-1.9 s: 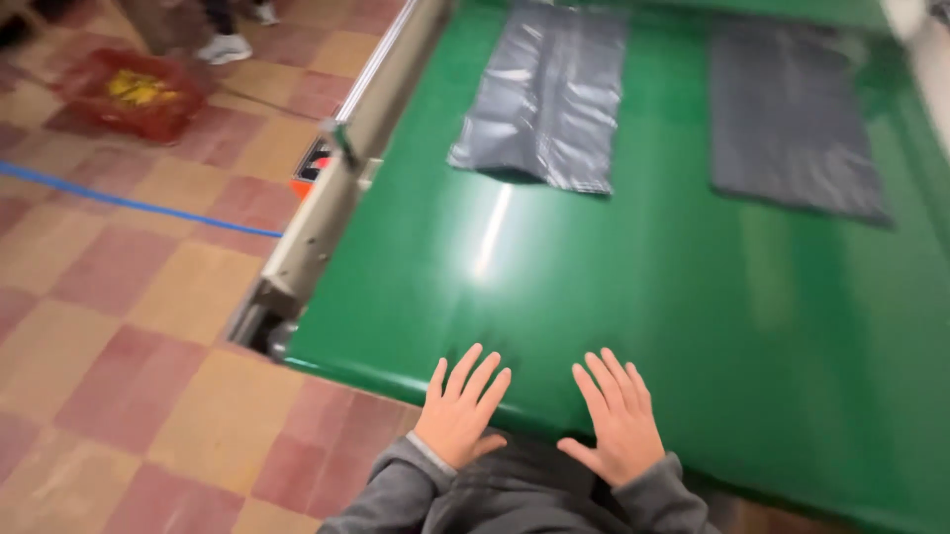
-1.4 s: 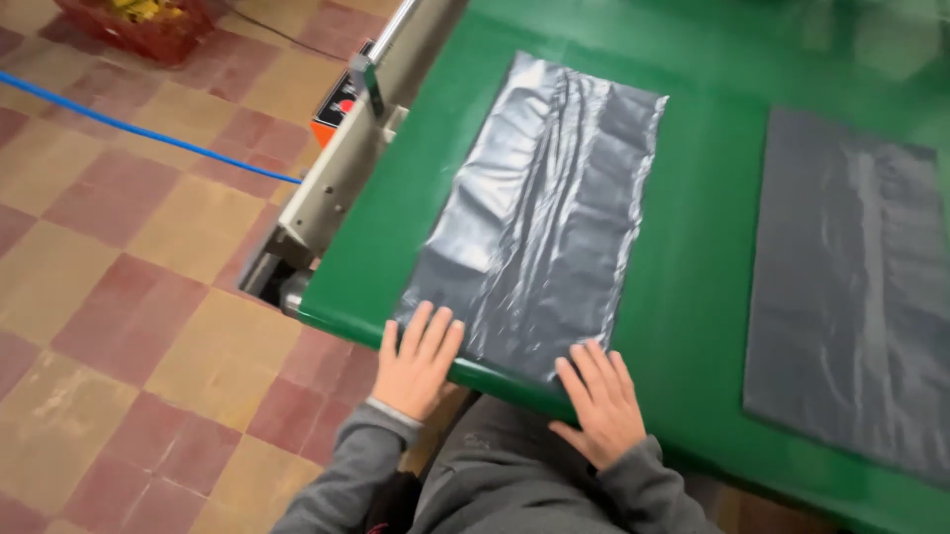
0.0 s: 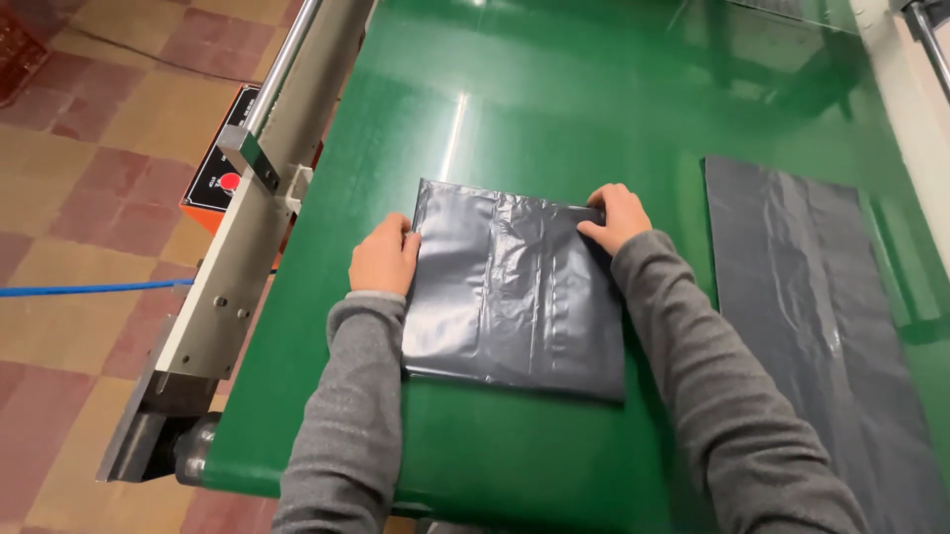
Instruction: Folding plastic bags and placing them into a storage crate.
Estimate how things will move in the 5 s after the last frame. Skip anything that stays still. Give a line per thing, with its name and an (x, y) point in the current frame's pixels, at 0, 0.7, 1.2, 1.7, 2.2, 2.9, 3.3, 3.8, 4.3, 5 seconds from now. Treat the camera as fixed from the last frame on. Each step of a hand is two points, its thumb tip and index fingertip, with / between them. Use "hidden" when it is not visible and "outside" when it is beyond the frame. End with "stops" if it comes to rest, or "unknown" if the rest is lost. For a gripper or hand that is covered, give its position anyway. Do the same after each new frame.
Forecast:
dark gray plastic bag: (514, 291) (502, 341) (519, 348) (541, 370) (497, 368) (489, 359) stops
dark gray plastic bag: (813, 341) (813, 341) (813, 341) (813, 341) (813, 341) (841, 358) (799, 434) (701, 348) (715, 347) (727, 401)
left hand: (419, 233)/(406, 229) (370, 269)/(413, 281) (410, 404)/(411, 396) (497, 339)/(492, 359) (497, 347)/(481, 313) (770, 515)/(791, 485) outside (656, 303)/(636, 295) (715, 347)/(718, 309) (691, 384)/(652, 330)
right hand: (583, 223)/(595, 203) (588, 399)/(583, 394) (536, 433)/(519, 390) (570, 410)/(550, 395) outside/(825, 511) (786, 511)/(809, 491) outside (811, 314)/(827, 304) (785, 307)/(801, 291) (827, 513)/(818, 490)

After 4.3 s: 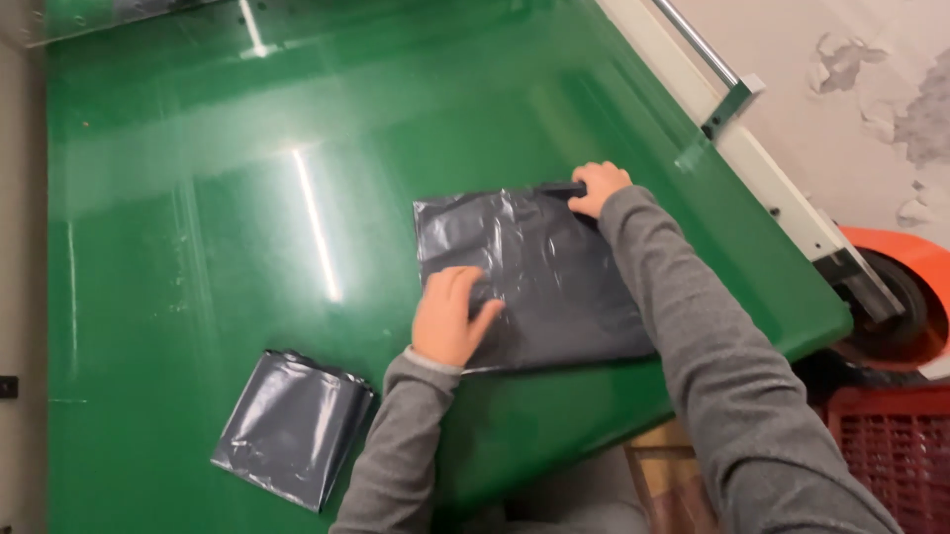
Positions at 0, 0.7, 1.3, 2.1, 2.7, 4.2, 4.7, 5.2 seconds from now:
dark gray plastic bag: (294, 429) (294, 429) (294, 429) (294, 429) (315, 424) hidden hidden hidden
dark gray plastic bag: (534, 277) (536, 330) (576, 359) (643, 332) (337, 362) outside outside hidden
left hand: (488, 300)/(468, 268) (462, 356)/(413, 325) (558, 356)/(554, 383) (576, 371)/(565, 361) (261, 399)/(236, 391) unknown
right hand: (570, 209)/(575, 187) (636, 392)/(616, 378) (588, 436)/(567, 411) (657, 380)/(647, 349) (337, 422)/(341, 383) outside outside outside

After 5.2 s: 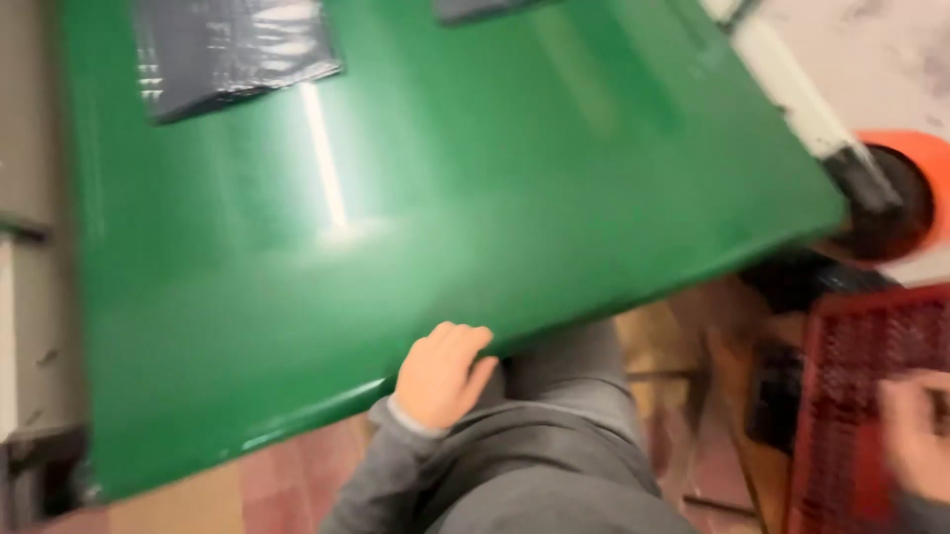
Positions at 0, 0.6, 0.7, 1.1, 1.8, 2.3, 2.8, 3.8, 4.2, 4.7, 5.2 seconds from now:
dark gray plastic bag: (235, 47) (222, 275) (244, 304) (271, 362) (335, 266) (327, 262) (300, 327) (371, 305) (363, 315) (301, 306) (301, 306)
dark gray plastic bag: (482, 7) (482, 7) (482, 7) (482, 7) (482, 7) (482, 7) (482, 7) (482, 7) (482, 7) (482, 7) (529, 194)
left hand: (486, 366)/(482, 341) (297, 466)/(233, 414) (269, 481)/(220, 442) (198, 512)/(190, 491) (183, 240)/(174, 237) (258, 235)/(281, 222) (170, 331)/(189, 307) (289, 299)/(338, 330) (320, 319)/(305, 327) (545, 321)/(555, 292) (520, 336)/(516, 317)
right hand: (799, 362)/(819, 348) (408, 415)/(354, 367) (409, 419)/(364, 388) (464, 364)/(452, 353) (362, 174)/(357, 146) (344, 172)/(343, 156) (402, 332)/(381, 337) (428, 338)/(416, 321) (418, 351)/(403, 334) (586, 338)/(580, 319) (701, 298)/(712, 274)

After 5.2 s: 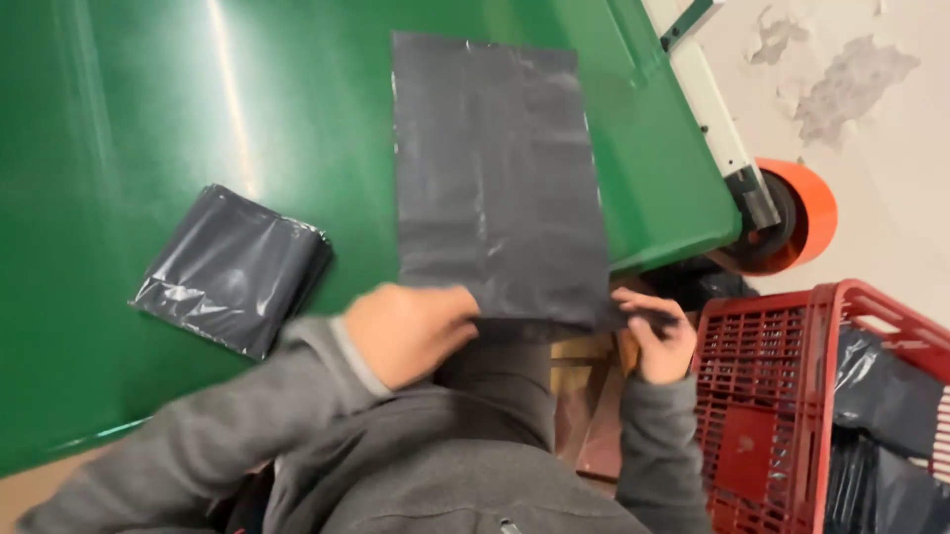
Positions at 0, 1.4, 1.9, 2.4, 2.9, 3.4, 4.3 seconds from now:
dark gray plastic bag: (233, 271) (233, 271) (233, 271) (233, 271) (233, 271) (233, 271) (258, 274)
dark gray plastic bag: (500, 185) (491, 173) (499, 183) (497, 196) (532, 211) (559, 207) (279, 251)
left hand: (472, 326)/(471, 307) (374, 52)/(429, 105) (436, 200)/(412, 154) (439, 252)/(435, 243) (508, 158)/(492, 185) (527, 174)/(521, 165) (230, 244)/(186, 230)
right hand: (633, 316)/(647, 296) (577, 166)/(577, 156) (572, 233)/(565, 226) (491, 263)/(480, 225) (561, 251)/(556, 226) (578, 248)/(577, 231) (275, 288)/(291, 228)

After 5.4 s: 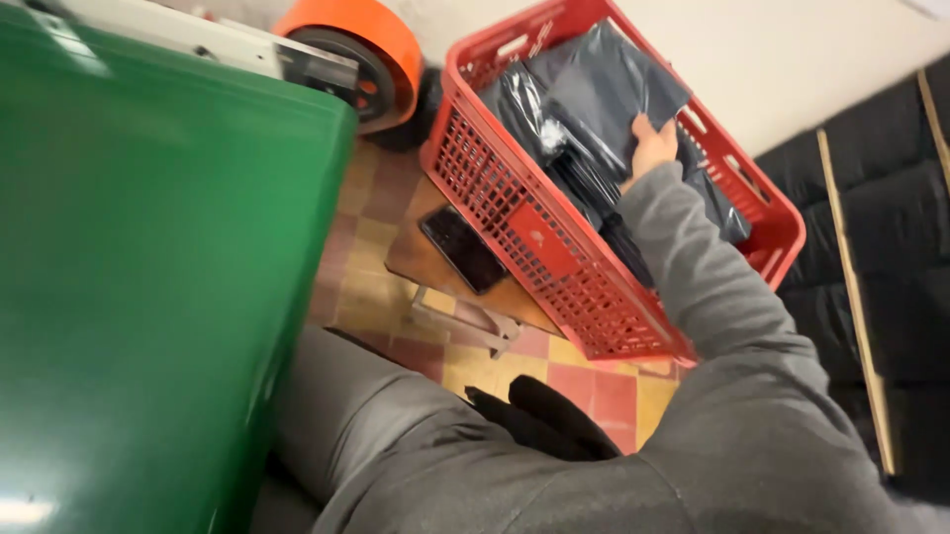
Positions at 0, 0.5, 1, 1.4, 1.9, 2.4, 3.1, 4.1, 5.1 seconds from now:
dark gray plastic bag: (612, 96) (568, 190) hidden hidden hidden hidden hidden hidden hidden
right hand: (635, 123)/(645, 107) (568, 231)/(569, 233) (599, 232)/(601, 237) (337, 473)/(300, 456) outside outside outside outside outside

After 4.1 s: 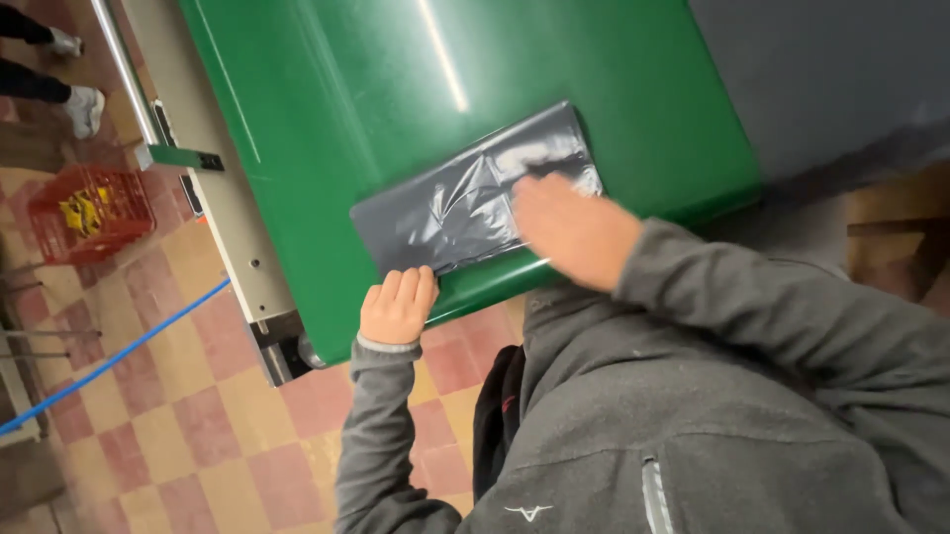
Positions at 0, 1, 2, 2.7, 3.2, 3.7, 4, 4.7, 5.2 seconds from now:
dark gray plastic bag: (475, 193) (518, 201) (457, 197) stops
dark gray plastic bag: (824, 82) (824, 82) (872, 46) outside outside (743, 17) (754, 7) (820, 27) (884, 12)
left hand: (433, 282)/(427, 272) (451, 203)/(442, 220) (741, 246)/(787, 213) outside outside outside (658, 123)/(645, 75) outside/(715, 27) outside
right hand: (540, 249)/(521, 226) (576, 254)/(560, 243) outside outside outside (936, 46)/(918, 43) (898, 57)/(894, 43) (884, 80)/(855, 59) (925, 59)/(927, 65)

